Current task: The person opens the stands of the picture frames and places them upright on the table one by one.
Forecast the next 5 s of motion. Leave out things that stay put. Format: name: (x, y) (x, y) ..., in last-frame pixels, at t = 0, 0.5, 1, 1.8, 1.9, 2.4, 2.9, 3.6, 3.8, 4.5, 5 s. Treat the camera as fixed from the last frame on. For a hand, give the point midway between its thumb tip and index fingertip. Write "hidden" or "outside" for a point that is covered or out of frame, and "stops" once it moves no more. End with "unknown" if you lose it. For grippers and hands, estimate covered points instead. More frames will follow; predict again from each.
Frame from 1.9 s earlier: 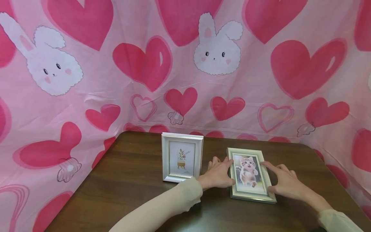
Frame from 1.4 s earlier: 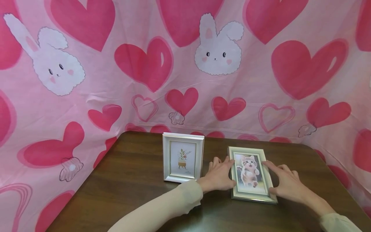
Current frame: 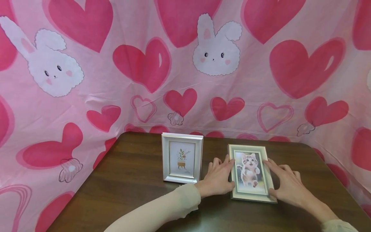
left hand: (237, 173) (237, 173) (237, 173) (238, 174) (238, 174) (238, 175) (239, 176) (239, 175) (239, 173) (237, 163) (236, 157)
right hand: (268, 178) (268, 177) (268, 178) (270, 179) (270, 179) (271, 180) (272, 180) (274, 181) stops

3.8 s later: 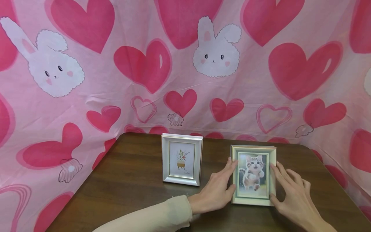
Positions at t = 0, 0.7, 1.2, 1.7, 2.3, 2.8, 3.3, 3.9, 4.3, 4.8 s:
left hand: (238, 174) (236, 164) (235, 157) (237, 158) (237, 158) (238, 160) (240, 162) (239, 164) (239, 163) (240, 166)

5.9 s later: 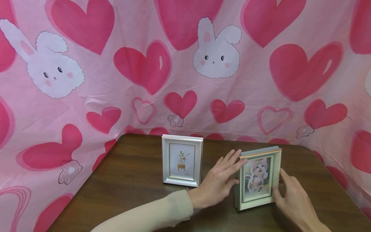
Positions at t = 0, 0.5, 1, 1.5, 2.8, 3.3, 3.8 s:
left hand: (245, 173) (246, 176) (247, 178) (248, 180) (256, 189) (261, 195) (266, 199)
right hand: (280, 181) (279, 181) (278, 180) (276, 178) (269, 173) (267, 174) (266, 173)

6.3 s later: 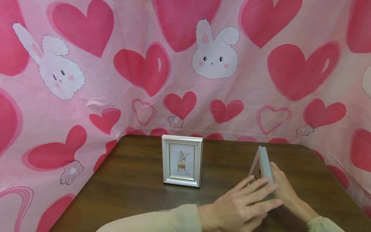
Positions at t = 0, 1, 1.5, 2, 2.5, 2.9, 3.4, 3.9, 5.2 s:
pale green picture frame with kitten photo: (262, 180) (261, 185) (261, 185) (261, 185) (260, 185) (260, 185) (256, 185) (252, 185) (250, 184)
left hand: (273, 210) (255, 194) (255, 195) (254, 194) (249, 192) (247, 191) (245, 190) (243, 189) (237, 180)

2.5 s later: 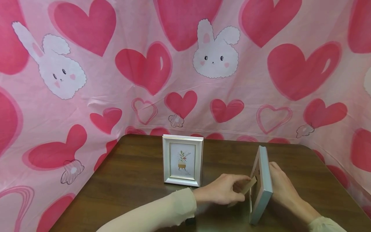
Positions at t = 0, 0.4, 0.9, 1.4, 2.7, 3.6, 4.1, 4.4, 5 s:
pale green picture frame with kitten photo: (261, 184) (260, 184) (257, 184) (253, 184) stops
left hand: (250, 191) (248, 190) (246, 189) (244, 188) (238, 180) (253, 184) stops

